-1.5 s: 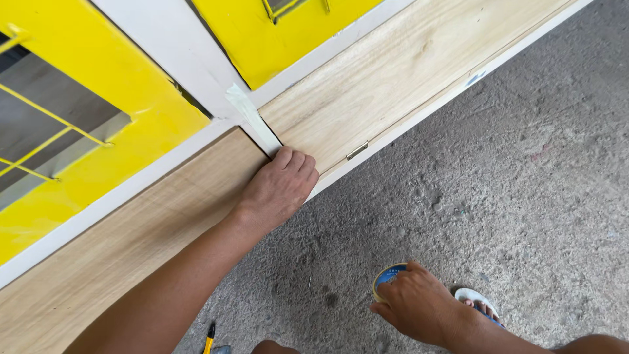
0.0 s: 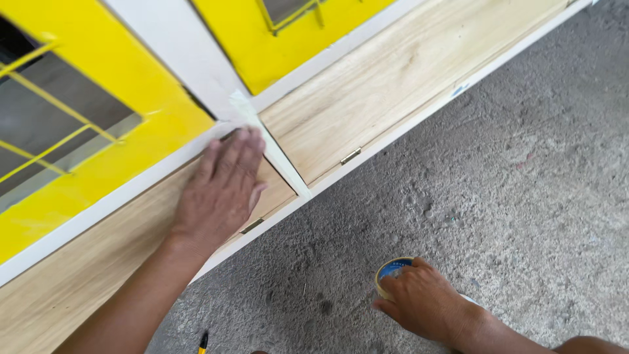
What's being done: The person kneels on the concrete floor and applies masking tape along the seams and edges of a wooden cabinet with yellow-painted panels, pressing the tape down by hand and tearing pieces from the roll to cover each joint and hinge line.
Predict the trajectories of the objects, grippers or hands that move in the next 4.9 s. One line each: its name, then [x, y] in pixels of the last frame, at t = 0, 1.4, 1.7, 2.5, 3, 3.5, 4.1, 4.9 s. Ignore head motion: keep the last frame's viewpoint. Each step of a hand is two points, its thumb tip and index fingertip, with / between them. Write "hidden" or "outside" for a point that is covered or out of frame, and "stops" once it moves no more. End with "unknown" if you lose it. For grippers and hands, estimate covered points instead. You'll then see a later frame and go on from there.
masking tape roll with blue core: [397, 278] [349, 286] [350, 281] [305, 229] [316, 211] [305, 191] [298, 191] [295, 184]
left hand: [266, 189]/[264, 141] [341, 287]/[330, 283] [335, 270]/[332, 275] [321, 236]/[326, 227] [329, 229]/[335, 228] [323, 202]/[333, 206] [307, 197]/[324, 200] [305, 186]/[323, 193]
right hand: [374, 306]/[399, 305] [361, 309]/[352, 302] [362, 296]/[353, 294] [316, 235]/[306, 211] [306, 173]/[311, 174] [263, 116]/[266, 110] [243, 105]/[245, 102] [265, 125]/[282, 122]

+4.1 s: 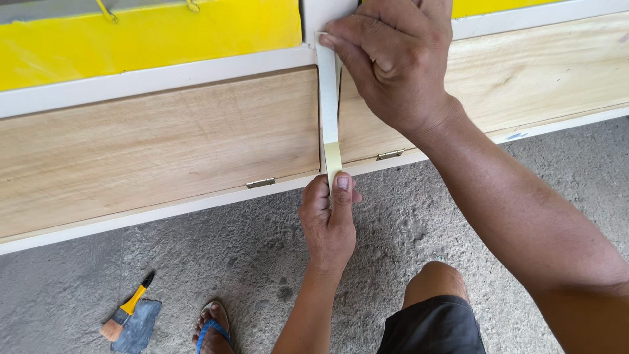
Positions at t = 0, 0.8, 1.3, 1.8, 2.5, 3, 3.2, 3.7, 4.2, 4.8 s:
masking tape roll with blue core: [332, 167] [332, 159] [332, 155] [331, 155] [333, 151] [334, 148] [335, 152] [335, 155] [335, 155] [331, 158]
left hand: [342, 177]/[354, 188] [344, 165]/[355, 181] [344, 161]/[355, 180] [343, 160]/[354, 181] [346, 157]/[355, 180] [350, 161]/[356, 180] [339, 172]/[352, 181] stops
right hand: [334, 41]/[339, 38] [335, 80]/[354, 85] [330, 80]/[350, 90] [325, 79]/[347, 93] [338, 46]/[361, 67] [330, 88]/[350, 96] [328, 88]/[350, 94] [330, 101]/[350, 103] [327, 98]/[349, 104] [334, 88]/[356, 94]

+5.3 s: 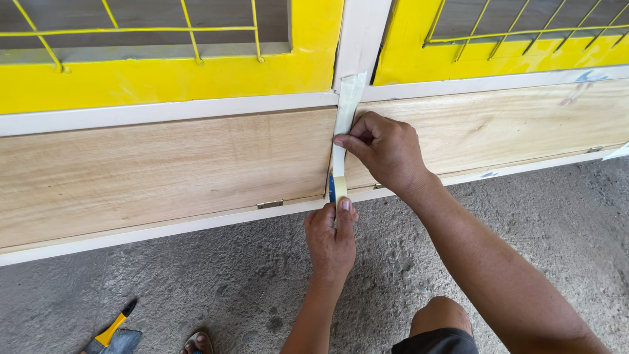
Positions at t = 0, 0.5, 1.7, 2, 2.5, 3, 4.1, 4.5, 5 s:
masking tape roll with blue core: [338, 192] [340, 189] [338, 190] [338, 191] [339, 195] [337, 207] [337, 207] [337, 205] [339, 201]
left hand: [347, 199]/[354, 218] [351, 198]/[355, 219] [347, 206]/[354, 214] [344, 208]/[352, 218] [345, 209]/[355, 223] [341, 212]/[352, 223] [340, 213]/[353, 227] [340, 212]/[353, 226] [344, 209]/[355, 218]
right hand: [338, 142]/[358, 142] [351, 143]/[352, 131] [351, 161]/[348, 149] [352, 112]/[363, 127] [344, 160]/[356, 162] [336, 170]/[353, 170] [334, 169]/[355, 170] [334, 167]/[354, 167] [365, 168]/[342, 156]

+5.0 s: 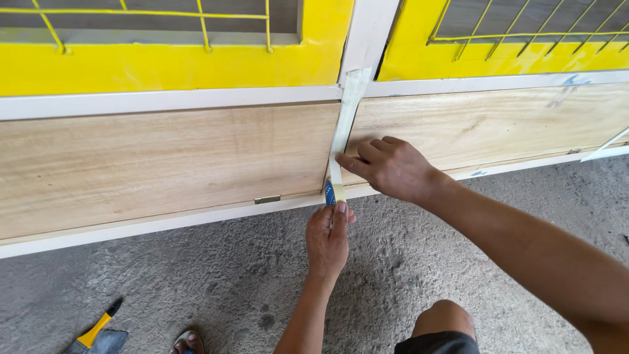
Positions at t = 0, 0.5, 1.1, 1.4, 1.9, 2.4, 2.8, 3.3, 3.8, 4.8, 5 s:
masking tape roll with blue core: [335, 197] [336, 196] [332, 196] [333, 199] [331, 207] [327, 216] stops
left hand: [341, 204]/[351, 214] [343, 202]/[353, 218] [335, 206]/[345, 217] [337, 212]/[346, 224] [334, 222]/[341, 228] [333, 218]/[341, 233] [332, 218]/[342, 231] [333, 219]/[342, 233] [336, 217]/[343, 234] stops
right hand: [362, 164]/[340, 152] [355, 143]/[339, 132] [337, 172]/[333, 159] [346, 123]/[361, 128] [336, 177]/[350, 177] [329, 188]/[345, 191] [327, 187]/[347, 191] [325, 185]/[346, 191] [344, 147]/[352, 154] [357, 162]/[345, 150] [348, 178]/[340, 168]

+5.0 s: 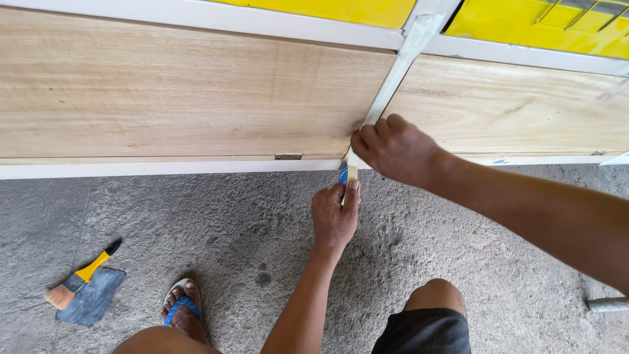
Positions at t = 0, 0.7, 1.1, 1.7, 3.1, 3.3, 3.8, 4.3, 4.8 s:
masking tape roll with blue core: [349, 179] [345, 180] [343, 187] [338, 190] stops
left hand: [356, 181]/[357, 201] [348, 187]/[350, 203] [347, 201]/[348, 208] [343, 194]/[345, 210] [341, 188]/[346, 204] [343, 187]/[348, 202] [343, 188]/[347, 203] [346, 191]/[347, 207] [341, 193]/[345, 203]
right hand: [375, 145]/[369, 134] [362, 135]/[376, 145] [354, 168]/[367, 170] [342, 173]/[352, 180] [353, 168]/[350, 160] [376, 168]/[356, 155] [378, 153]/[361, 141] [375, 158]/[357, 147] [346, 188]/[347, 192]

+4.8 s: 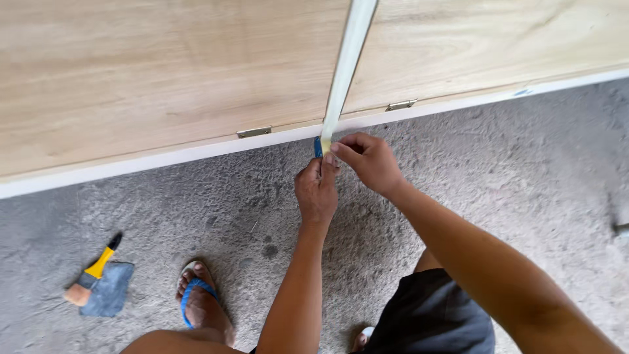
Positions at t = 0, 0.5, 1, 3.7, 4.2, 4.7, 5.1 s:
masking tape roll with blue core: [322, 149] [317, 155] [314, 165] hidden [313, 250] [320, 235] [277, 215]
left hand: [330, 155]/[337, 165] [323, 165]/[315, 161] [323, 141]/[302, 165] [326, 4]/outside [324, 82]/[286, 31] [295, 189]/[272, 178] [236, 238]/[227, 234]
right hand: [336, 149]/[339, 152] [320, 147]/[311, 157] [317, 150]/[308, 160] unknown

